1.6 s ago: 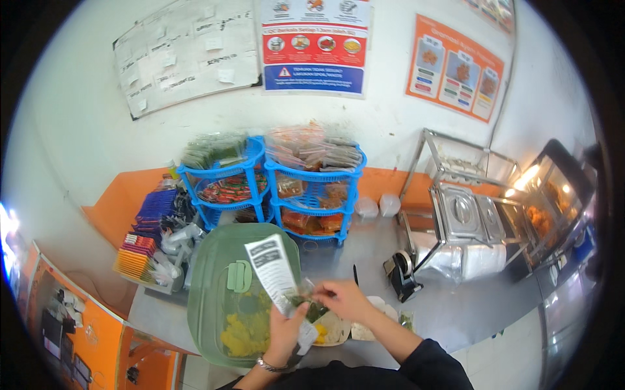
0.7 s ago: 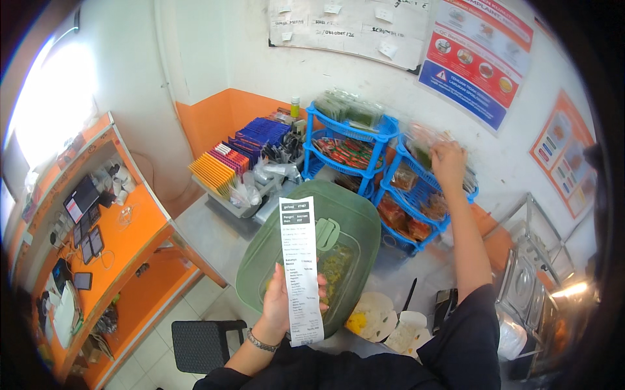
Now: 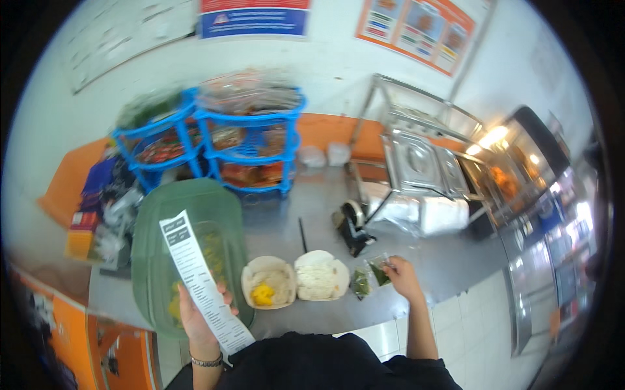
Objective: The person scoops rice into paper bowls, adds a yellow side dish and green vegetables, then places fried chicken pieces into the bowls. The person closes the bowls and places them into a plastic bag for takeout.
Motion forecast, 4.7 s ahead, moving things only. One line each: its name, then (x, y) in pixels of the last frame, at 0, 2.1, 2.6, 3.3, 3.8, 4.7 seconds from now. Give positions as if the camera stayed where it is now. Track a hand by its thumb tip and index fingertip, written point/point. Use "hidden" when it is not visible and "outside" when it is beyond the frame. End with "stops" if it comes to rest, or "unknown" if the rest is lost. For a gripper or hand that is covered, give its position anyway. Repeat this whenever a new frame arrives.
long paper order receipt: (200, 285) (467, 259) (504, 246) (485, 241) hidden hidden
paper bowl with rice and yellow side dish: (269, 283) (491, 285) (522, 263) (498, 244) (501, 243) (507, 242)
paper bowl with plain rice: (321, 276) (494, 306) (520, 267) (510, 241) stops
left hand: (175, 285)/(207, 270) (467, 268)/(470, 260) (504, 256)/(505, 251) (489, 248)/(483, 246) (496, 235)/(490, 232) (529, 240)/(527, 236)
right hand: (385, 268)/(386, 266) (481, 317)/(475, 314) (512, 283)/(507, 282) (504, 247)/(497, 249) (530, 230)/(528, 228) (519, 203)/(518, 203)

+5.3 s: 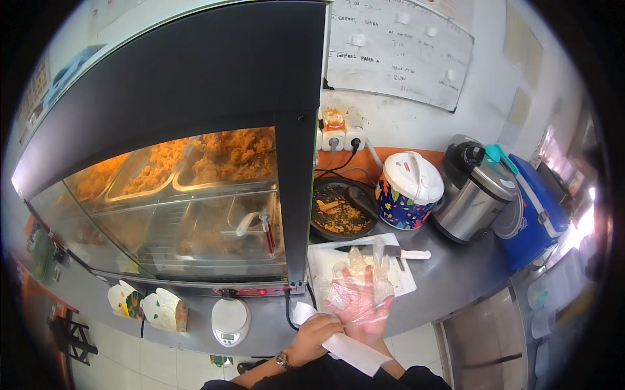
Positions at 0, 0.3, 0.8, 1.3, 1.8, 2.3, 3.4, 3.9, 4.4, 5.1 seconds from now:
long paper order receipt: (342, 343) (330, 363) (244, 388) outside (161, 387) (161, 386) (163, 374) hidden hidden hidden
white digital kitchen scale: (230, 322) (230, 322) (231, 323) (233, 334) stops
left hand: (341, 340)/(341, 329) (330, 362)/(332, 354) outside/(232, 383) outside outside/(158, 388) outside/(157, 384) (160, 383)/(157, 375) outside outside outside
right hand: (389, 297)/(364, 270) (376, 305)/(350, 270) (222, 325)/(226, 298) (243, 336)/(248, 318) (262, 347)/(262, 347) (265, 348)/(274, 348) (204, 192)/(210, 176) (151, 172)/(167, 166) (171, 172)/(174, 172) (162, 167)/(166, 166)

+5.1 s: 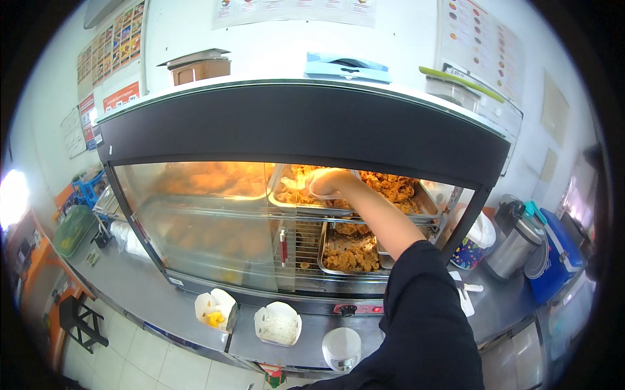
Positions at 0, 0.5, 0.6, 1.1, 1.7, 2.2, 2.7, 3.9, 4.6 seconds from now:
long paper order receipt: hidden hidden hidden outside outside outside outside (302, 373) (305, 345)
handful of fried chicken bits: hidden hidden hidden (328, 170) (342, 337) (344, 332) stops
left hand: outside outside outside outside outside outside outside (299, 380)/(296, 374) (310, 358)/(307, 355)
right hand: (315, 188)/(311, 188) (300, 187)/(301, 178) (300, 193)/(302, 190) (321, 171)/(322, 166) (339, 351)/(338, 339) (345, 320)/(340, 322) (343, 345)/(343, 322) (356, 330)/(348, 318) (355, 337)/(339, 322)

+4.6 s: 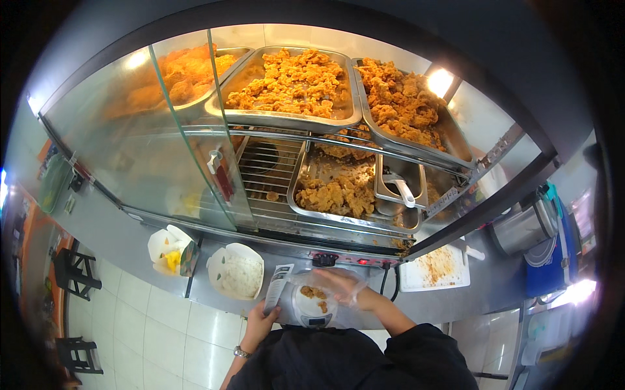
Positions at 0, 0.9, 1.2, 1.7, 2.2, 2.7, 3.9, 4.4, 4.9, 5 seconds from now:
long paper order receipt: (274, 292) (342, 331) (329, 350) (250, 361) (210, 359) (216, 364) (224, 363) (218, 359) stops
small fried chicken piece: hidden hidden hidden hidden hidden (342, 124) (310, 307) stops
left hand: (279, 309)/(276, 304) (338, 321)/(345, 305) (325, 341)/(339, 332) (244, 361)/(246, 350) (215, 375)/(208, 369) (216, 373)/(208, 363) (219, 372)/(215, 364) (213, 369)/(209, 359) (210, 376)/(203, 366) (208, 375)/(202, 365)
right hand: (329, 300)/(314, 273) (380, 287)/(378, 221) (405, 279)/(388, 221) (368, 128)/(361, 97) (331, 106)/(331, 105) (366, 160)/(351, 129) (392, 289)/(400, 277) (309, 77)/(316, 75) (305, 75)/(301, 68) (294, 71)/(292, 64)

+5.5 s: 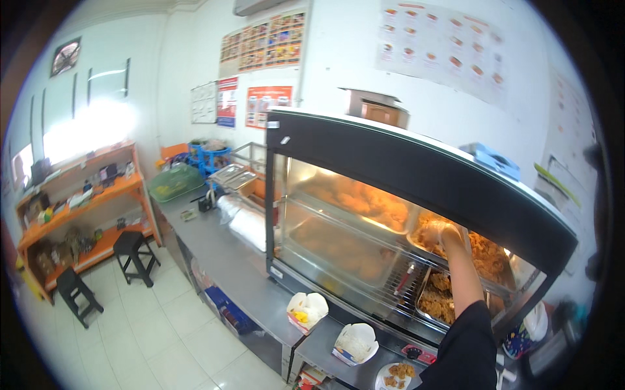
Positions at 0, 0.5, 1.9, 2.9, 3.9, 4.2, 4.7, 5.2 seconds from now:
long paper order receipt: outside outside hidden hidden hidden outside (263, 378) (309, 380)
small fried chicken piece: hidden hidden (416, 327) (403, 346) (423, 342) (417, 346) (468, 314) hidden
left hand: outside outside outside outside outside outside (263, 389)/(263, 382) (303, 386)/(305, 375)
right hand: (435, 233)/(435, 229) (449, 235)/(454, 230) (415, 334)/(419, 323) (402, 355)/(405, 344) (423, 348)/(426, 338) (418, 354)/(421, 344) (466, 325)/(476, 314) (444, 320)/(446, 310)

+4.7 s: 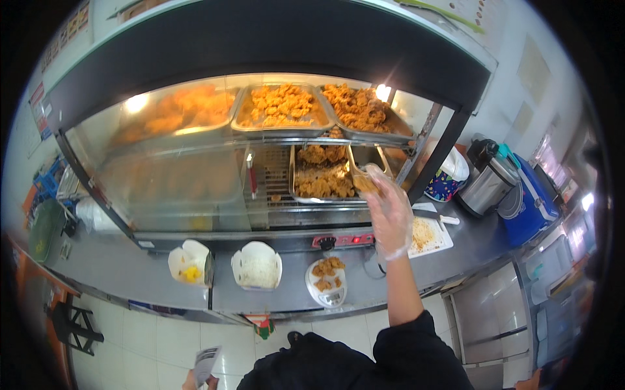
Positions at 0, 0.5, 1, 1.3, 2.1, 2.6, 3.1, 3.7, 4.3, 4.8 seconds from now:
long paper order receipt: (205, 367) (243, 337) (245, 314) (248, 318) (232, 334) (249, 327) (243, 333) (235, 337) (244, 323) (238, 335)
small fried chicken piece: (323, 285) (323, 285) (323, 285) (323, 285) (323, 285) (321, 292) (381, 163) hidden hidden hidden
left hand: (214, 377)/(209, 370) (243, 348)/(235, 335) (241, 329)/(238, 317) (245, 331)/(242, 320) (233, 347)/(228, 337) (251, 336)/(246, 325) (245, 341)/(240, 332) (236, 346)/(230, 336) (245, 332)/(240, 321) (241, 342)/(236, 333)
right hand: (368, 196)/(375, 179) (337, 199)/(333, 186) (336, 289)/(339, 280) (340, 284)/(342, 276) (331, 276)/(322, 263) (326, 300)/(317, 290) (380, 185)/(389, 164) (323, 250)/(318, 234) (346, 261)/(345, 249) (318, 283)/(314, 261)

